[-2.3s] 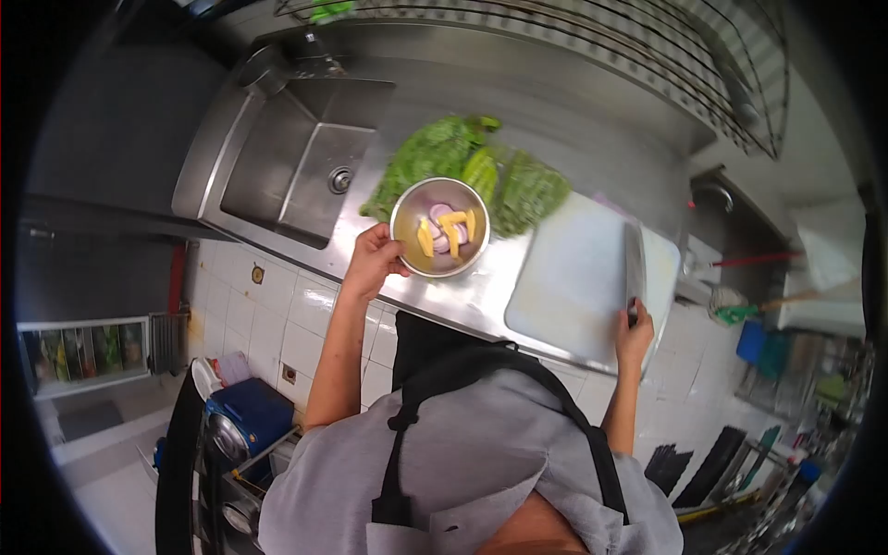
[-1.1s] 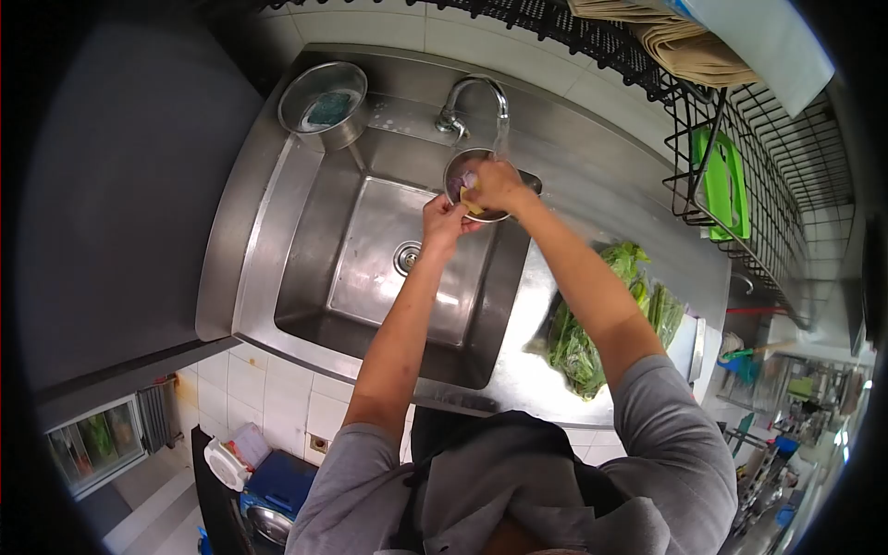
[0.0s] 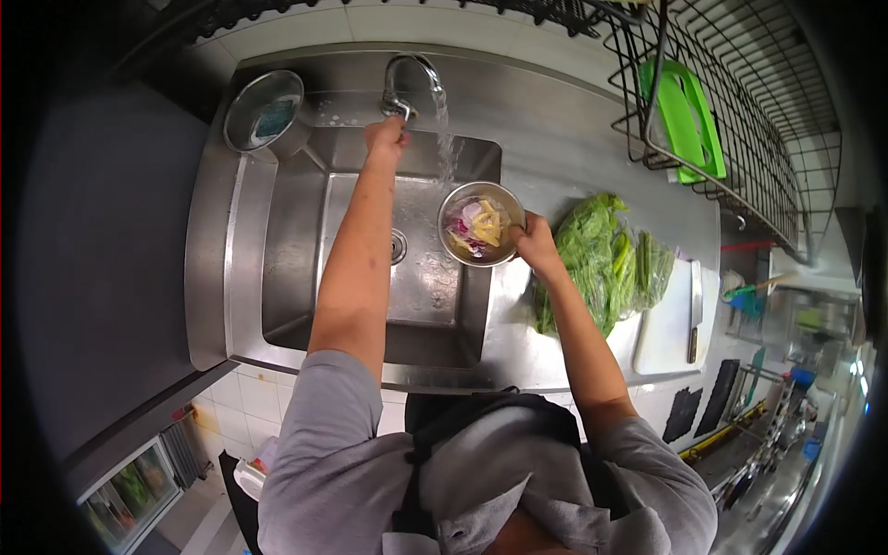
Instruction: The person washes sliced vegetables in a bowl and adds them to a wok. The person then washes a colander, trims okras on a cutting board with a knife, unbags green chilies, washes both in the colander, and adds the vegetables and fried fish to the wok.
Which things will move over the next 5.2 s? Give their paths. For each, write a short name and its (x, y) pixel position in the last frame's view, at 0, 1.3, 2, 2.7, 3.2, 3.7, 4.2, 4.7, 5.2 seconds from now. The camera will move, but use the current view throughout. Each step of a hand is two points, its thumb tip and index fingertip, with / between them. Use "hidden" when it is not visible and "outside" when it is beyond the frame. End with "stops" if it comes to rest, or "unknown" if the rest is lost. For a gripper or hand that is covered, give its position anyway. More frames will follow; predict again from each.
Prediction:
small steel bowl: (481, 223) (416, 235) (678, 376) (710, 462) (722, 473) (742, 451) (745, 461) (759, 458) (768, 454)
sliced onion and ginger: (477, 226) hidden (662, 372) (719, 462) (738, 465) (750, 466) (758, 467) (766, 461) (756, 489)
left hand: (402, 121)/(402, 123) (445, 262)/(421, 220) (684, 386)/(677, 356) (722, 450)/(711, 454) (733, 466)/(725, 465) (751, 444)/(744, 447) (748, 458)/(746, 459) (763, 455)/(759, 455) (771, 451)/(767, 452)
right hand: (513, 228)/(506, 223) (398, 242)/(405, 224) (666, 384)/(673, 369) (719, 461)/(710, 463) (732, 466)/(727, 468) (753, 450)/(749, 451) (757, 465)/(755, 467) (766, 459)/(765, 459) (755, 492)/(753, 492)

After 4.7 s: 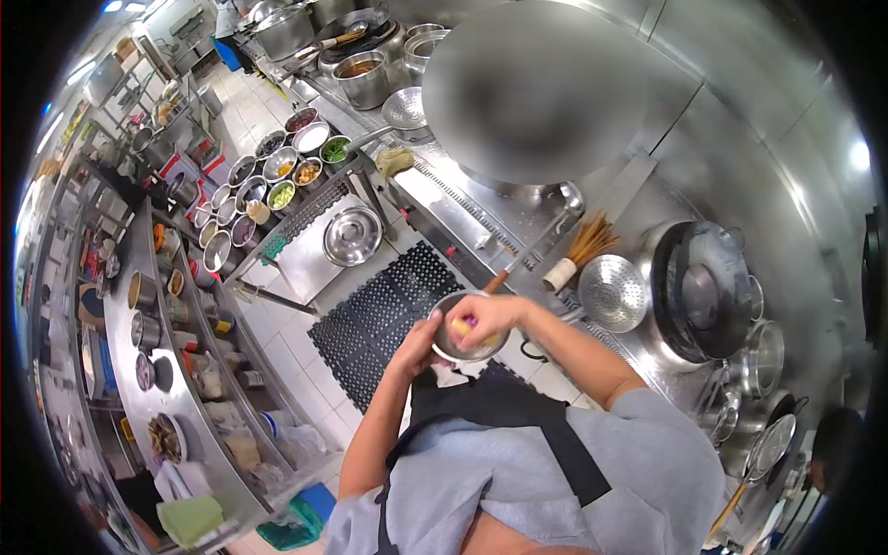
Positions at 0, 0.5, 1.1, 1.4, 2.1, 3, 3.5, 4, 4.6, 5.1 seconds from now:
small steel bowl: (468, 326) (359, 177) (331, 152) (399, 131) (191, 285) (166, 381) (172, 454) (211, 513) (154, 432) (127, 420)
sliced onion and ginger: (466, 329) (536, 115) (523, 115) stops
left hand: (438, 311)/(457, 328) (368, 200)/(383, 208) (342, 157)/(350, 160) (338, 184)/(346, 186) (183, 435)/(187, 432) (225, 453)/(228, 450) (403, 459)/(407, 455) (356, 531)/(362, 531) (334, 443)/(338, 439) (323, 463)/(327, 458)
right hand: (466, 353)/(463, 343) (517, 88)/(520, 91) (402, 180)/(389, 163) (441, 130)/(427, 141) (236, 273)/(237, 269) (213, 366)/(211, 360) (213, 433)/(210, 429) (232, 472)/(228, 473) (181, 402)/(178, 403) (162, 398)/(159, 397)

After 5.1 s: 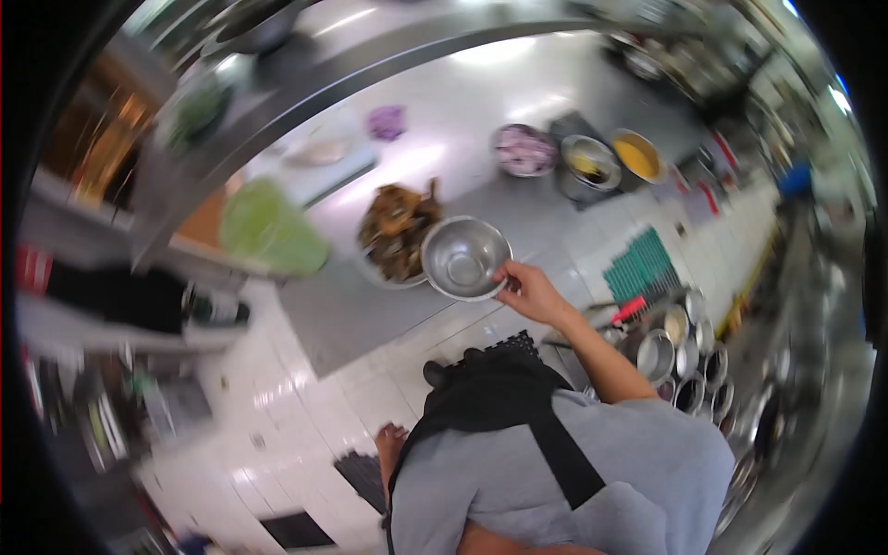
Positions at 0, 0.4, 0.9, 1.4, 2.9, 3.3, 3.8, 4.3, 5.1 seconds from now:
small steel bowl: (466, 258) (675, 110) (662, 54) (657, 38) hidden hidden hidden hidden hidden
left hand: (390, 421)/(395, 422) (413, 379)/(415, 384) (439, 341)/(440, 350) (431, 391)/(430, 396) (536, 525)/(538, 535) (537, 532)/(540, 536) (540, 532)/(542, 541) (537, 530)/(541, 540) (542, 532)/(539, 547)
right hand: (500, 292)/(500, 279) (662, 144)/(665, 145) (663, 62)/(665, 62) (599, 105)/(591, 102) (440, 477)/(436, 470) (451, 501)/(447, 494) (455, 490)/(452, 483) (454, 486)/(452, 479) (456, 472)/(459, 464)

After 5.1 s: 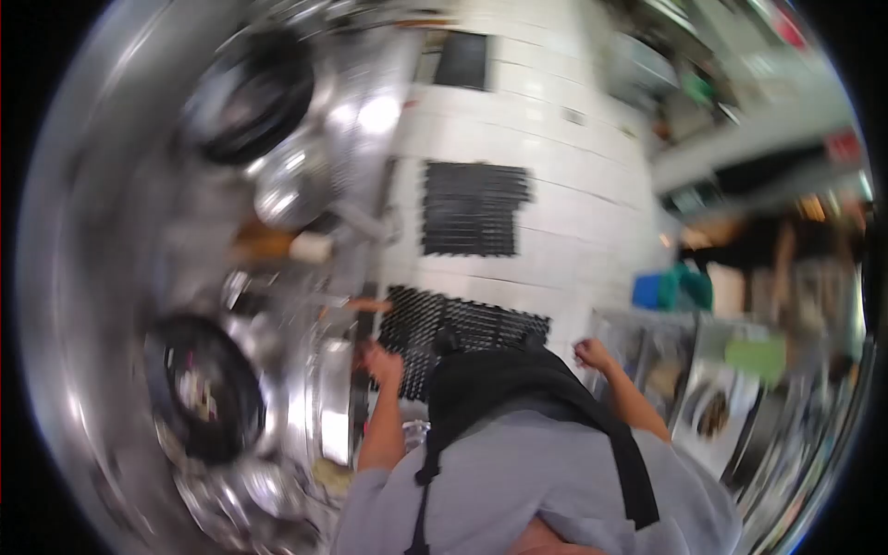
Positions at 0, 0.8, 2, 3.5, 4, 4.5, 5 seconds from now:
left hand: (393, 356)/(366, 335) (547, 272)/(543, 270) (647, 158)/(641, 154) (569, 50)/(568, 52) outside outside outside
right hand: (574, 348)/(574, 352) (622, 361)/(616, 361) (698, 233)/(694, 233) (617, 16)/(614, 18) (617, 27)/(616, 29) outside/(605, 2) (618, 1)/(620, 3)

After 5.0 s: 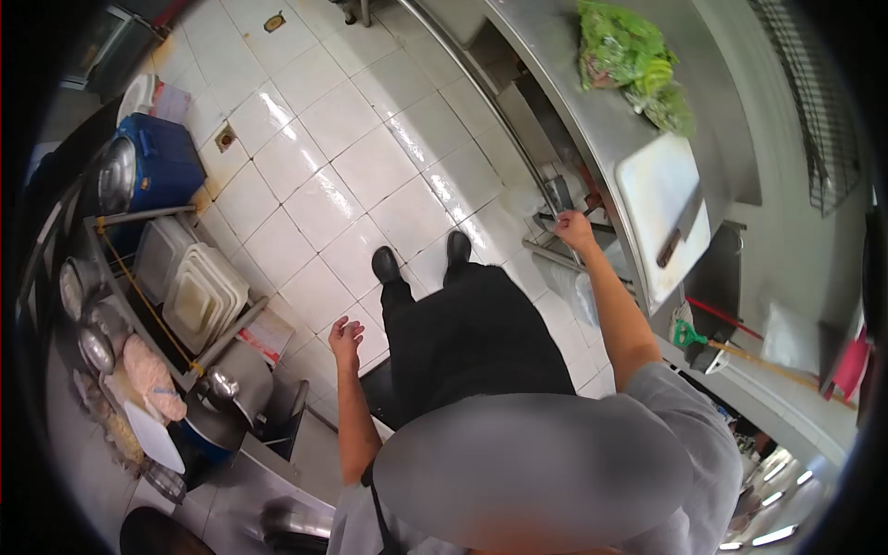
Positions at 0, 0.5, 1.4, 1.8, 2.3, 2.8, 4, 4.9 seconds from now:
large steel colander: hidden (592, 116) (452, 86) hidden hidden hidden hidden hidden
left hand: (351, 326)/(349, 319) (388, 361)/(388, 363) (356, 206)/(351, 197) (344, 70)/(335, 62) outside outside outside outside
right hand: (556, 227)/(559, 218) (570, 129)/(582, 116) (469, 147)/(470, 140) (431, 53)/(423, 27) outside outside outside outside

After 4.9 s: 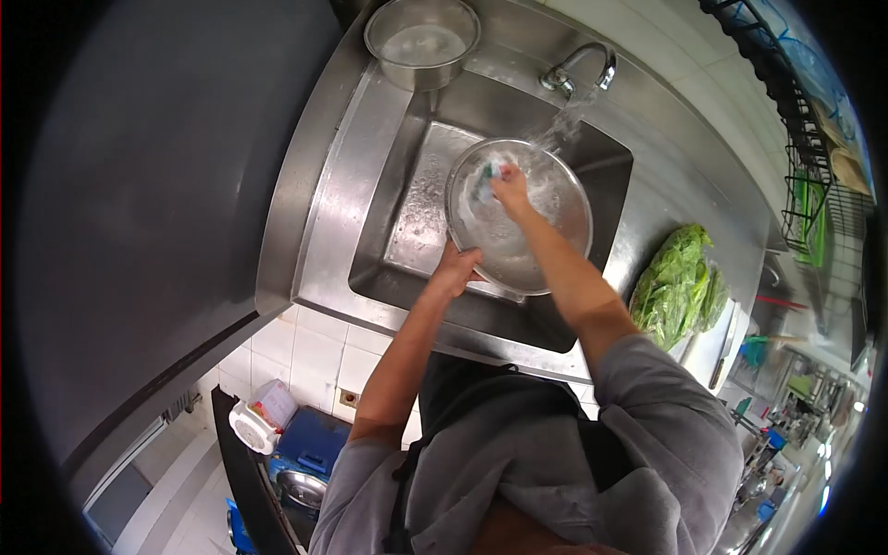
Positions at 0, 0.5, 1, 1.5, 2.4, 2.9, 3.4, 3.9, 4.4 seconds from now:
large steel colander: (518, 216) (505, 205) (504, 203) (605, 216) (514, 196) (545, 184) (544, 212) (539, 203) (547, 197)
green scouring sponge: (490, 178) (427, 38) stops
left hand: (478, 254)/(472, 230) (466, 234)/(456, 206) (443, 237)/(444, 220) (576, 139)/(564, 123) (460, 239)/(454, 215) (531, 121)/(516, 127) (590, 239)/(603, 209) (488, 235)/(484, 219) (491, 234)/(491, 221)
right hand: (490, 184)/(492, 174) (461, 54)/(456, 51) (599, 167)/(612, 162) (656, 261)/(661, 261) (508, 201)/(508, 187) (573, 209)/(569, 216) (591, 215)/(587, 212) (551, 114)/(544, 113) (526, 153)/(522, 147)

